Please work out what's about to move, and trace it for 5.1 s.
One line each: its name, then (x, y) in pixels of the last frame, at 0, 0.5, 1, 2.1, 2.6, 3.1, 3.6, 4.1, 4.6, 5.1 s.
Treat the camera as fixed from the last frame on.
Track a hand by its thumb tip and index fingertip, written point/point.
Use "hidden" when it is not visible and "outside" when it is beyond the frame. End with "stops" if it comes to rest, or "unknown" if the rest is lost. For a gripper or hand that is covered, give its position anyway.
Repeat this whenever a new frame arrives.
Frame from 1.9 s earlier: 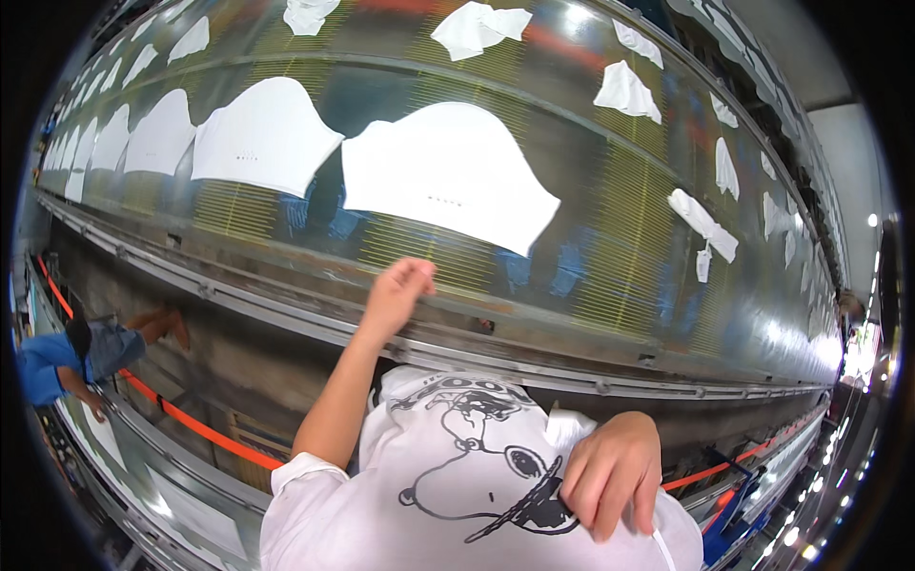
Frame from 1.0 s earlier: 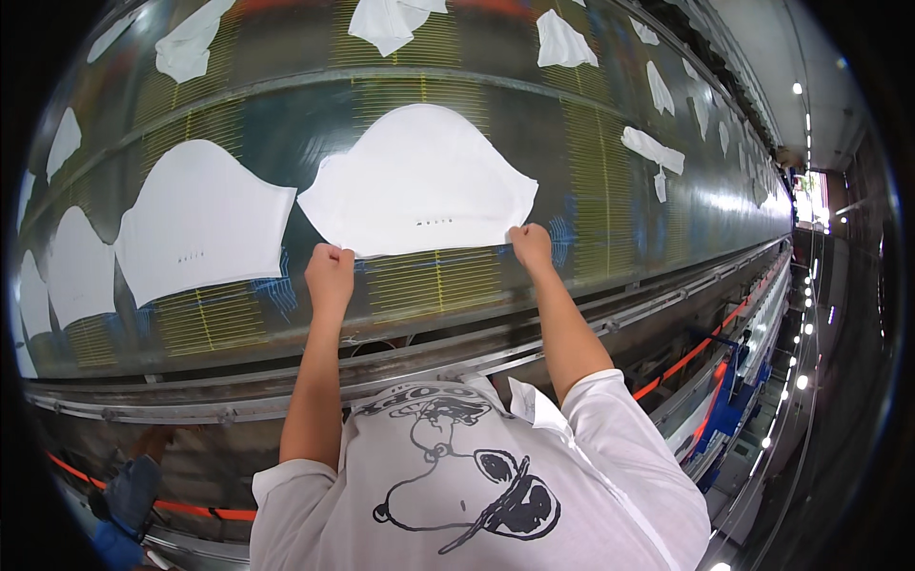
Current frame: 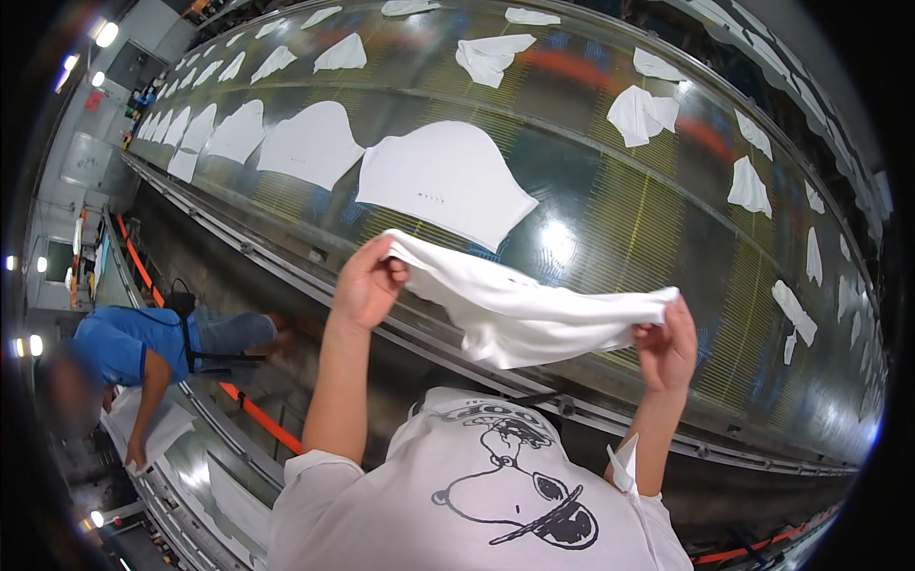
stack of white fabric sleeve pieces: (529, 311) (450, 151) (449, 179) (448, 181) (409, 162) (302, 196) (309, 132) (321, 152) (329, 150) (270, 130)
left hand: (382, 240)/(392, 239) (344, 149)/(352, 150) (366, 197)/(359, 195) (372, 195)/(375, 199) (355, 167)/(365, 172) (232, 167)/(237, 166) (258, 144)/(263, 148) (268, 162)/(266, 166) (275, 162)/(274, 165) (236, 134)/(242, 135)
right hand: (670, 306)/(661, 290) (538, 204)/(541, 205) (506, 250)/(520, 260) (500, 244)/(498, 251) (406, 160)/(411, 153) (366, 171)/(365, 170) (342, 159)/(344, 161) (356, 188)/(361, 199) (364, 185)/(366, 191) (249, 125)/(254, 122)

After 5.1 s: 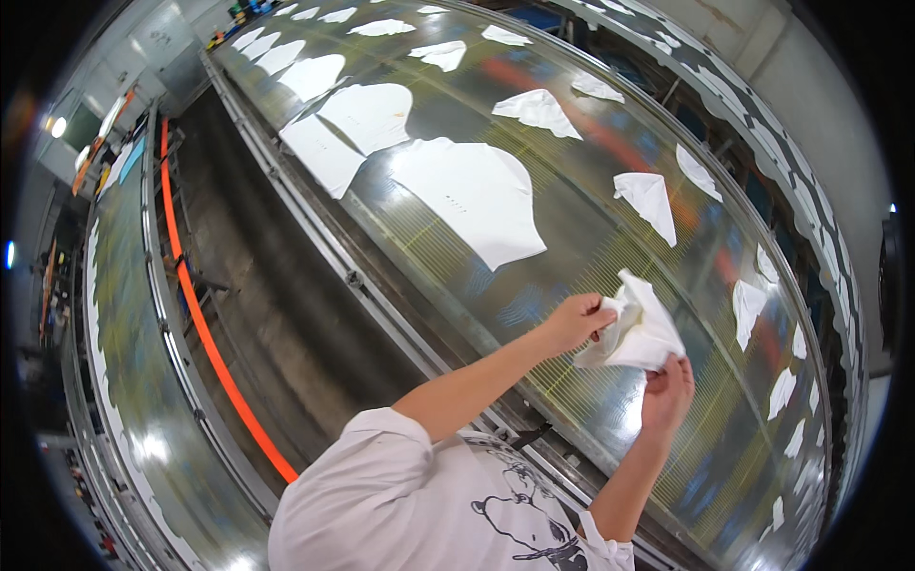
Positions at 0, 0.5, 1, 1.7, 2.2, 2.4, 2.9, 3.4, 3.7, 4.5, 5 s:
stack of white fabric sleeve pieces: (633, 328) (484, 323) (477, 162) (472, 197) (475, 198) (478, 195) (505, 107) (426, 234) (469, 167) (487, 205) (468, 250)
left hand: (612, 315)/(612, 319) (392, 231)/(401, 233) (418, 137)/(421, 142) (410, 182)/(403, 186) (415, 180)/(409, 178) (420, 181)/(415, 184) (418, 70)/(431, 80) (405, 141)/(403, 148) (400, 112)/(401, 119) (417, 154)/(420, 161) (399, 221)/(399, 227)
right hand: (673, 359)/(671, 350) (612, 362)/(608, 355) (551, 239)/(548, 242) (515, 280)/(514, 296) (518, 280)/(519, 285) (517, 273)/(519, 277) (567, 131)/(569, 123) (548, 283)/(546, 280) (564, 252)/(561, 252) (573, 306)/(569, 308) (514, 346)/(514, 352)

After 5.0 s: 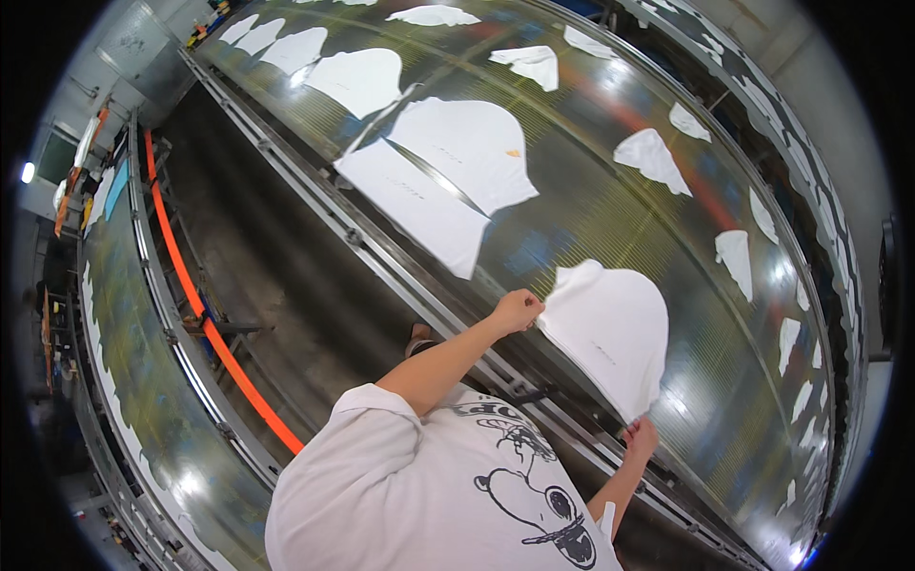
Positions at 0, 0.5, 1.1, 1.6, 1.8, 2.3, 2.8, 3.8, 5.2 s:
folded white fabric sleeve piece: (412, 204) (412, 204) (413, 204) (404, 187) (405, 165) (429, 120) (421, 162) (505, 264) (508, 254)
left hand: (543, 307)/(538, 309) (343, 176)/(347, 183) (364, 193)/(363, 203) (367, 182)/(372, 190) (394, 164)/(404, 171) (378, 92)/(398, 96) (470, 111)/(473, 113) (456, 220)/(458, 228) (412, 112)/(409, 116)
right hand: (644, 414)/(641, 416) (481, 307)/(479, 310) (481, 283)/(470, 290) (450, 248)/(445, 257) (440, 198)/(436, 208) (469, 243)/(466, 253) (468, 189)/(478, 187) (575, 328)/(582, 327) (498, 217)/(502, 224)

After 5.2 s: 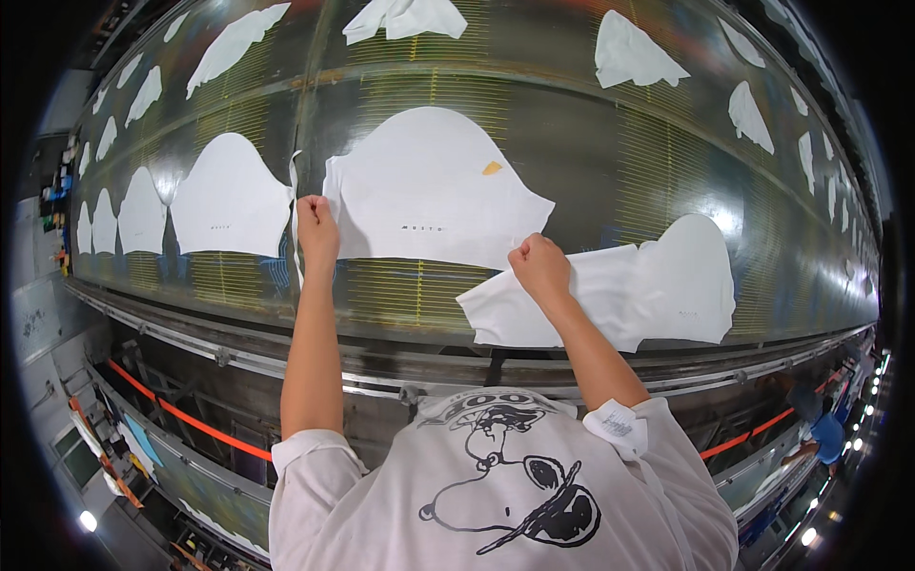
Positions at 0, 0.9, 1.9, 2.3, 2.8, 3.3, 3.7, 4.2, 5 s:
white sleeve piece with orange tape mark: (429, 190) (423, 195) (389, 130) (405, 131) (130, 327) (214, 347) (292, 378) (248, 428) (173, 436)
left hand: (321, 200)/(321, 204) (356, 198)/(345, 209) (311, 99)/(344, 94) unknown
right hand: (518, 251)/(527, 254) (520, 244)/(520, 245) (490, 195)/(485, 198) (702, 342)/(682, 329) outside outside (503, 523)/(495, 475) (377, 480)/(348, 427) (312, 499)/(302, 483)

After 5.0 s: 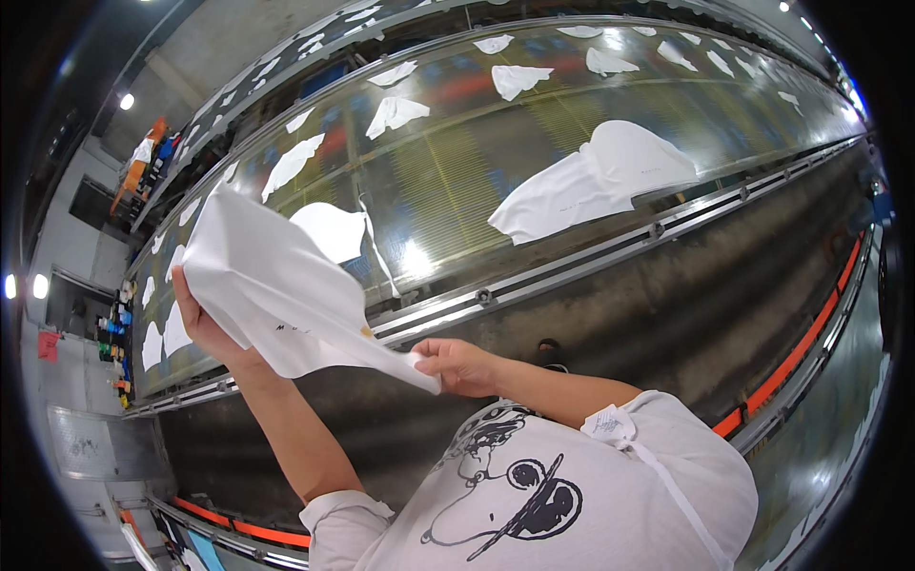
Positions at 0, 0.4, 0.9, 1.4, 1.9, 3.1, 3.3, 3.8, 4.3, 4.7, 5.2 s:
white sleeve piece with orange tape mark: (279, 293) (289, 291) (431, 371) (429, 363) (340, 390) (217, 332) (216, 300) (214, 309) (206, 308) stops
left hand: (178, 283)/(203, 254) (287, 277)/(312, 269) (417, 345)/(431, 335) (395, 361)/(424, 339) (311, 390)/(314, 353) (220, 311)/(227, 296) (233, 295)/(241, 277) (252, 308)/(260, 287) (253, 308)/(259, 289) (252, 306)/(256, 289) (248, 311)/(249, 295)
right hand: (418, 360)/(407, 358) (413, 372)/(401, 362) (477, 348)/(468, 340) (451, 361)/(435, 337) (400, 398)/(382, 377) (286, 326)/(294, 302) (259, 313)/(264, 270) (233, 310)/(246, 270) (216, 312)/(233, 277) (214, 309)/(225, 271) (208, 314)/(216, 278)

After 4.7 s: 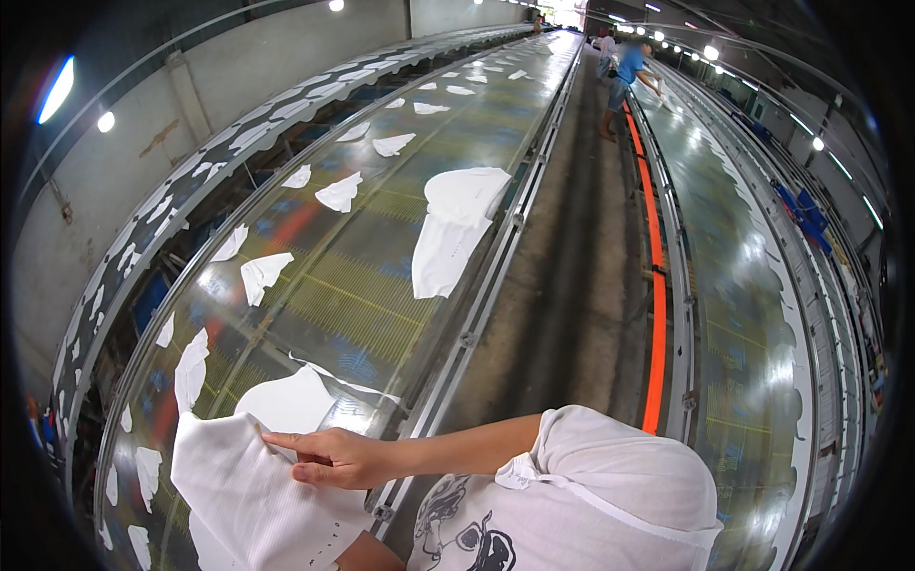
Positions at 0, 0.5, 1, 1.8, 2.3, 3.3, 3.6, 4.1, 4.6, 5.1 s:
white sleeve piece with orange tape mark: (260, 497) (255, 508) (290, 528) outside outside hidden hidden hidden hidden hidden
left hand: (312, 464)/(295, 450) (310, 474)/(293, 462) (316, 501)/(295, 489) (326, 567)/(300, 570) (316, 570)/outside unknown
right hand: (296, 472)/(266, 430) (291, 486)/(259, 446) (309, 484)/(293, 455) (364, 547)/(360, 543) (363, 566)/(362, 563) unknown

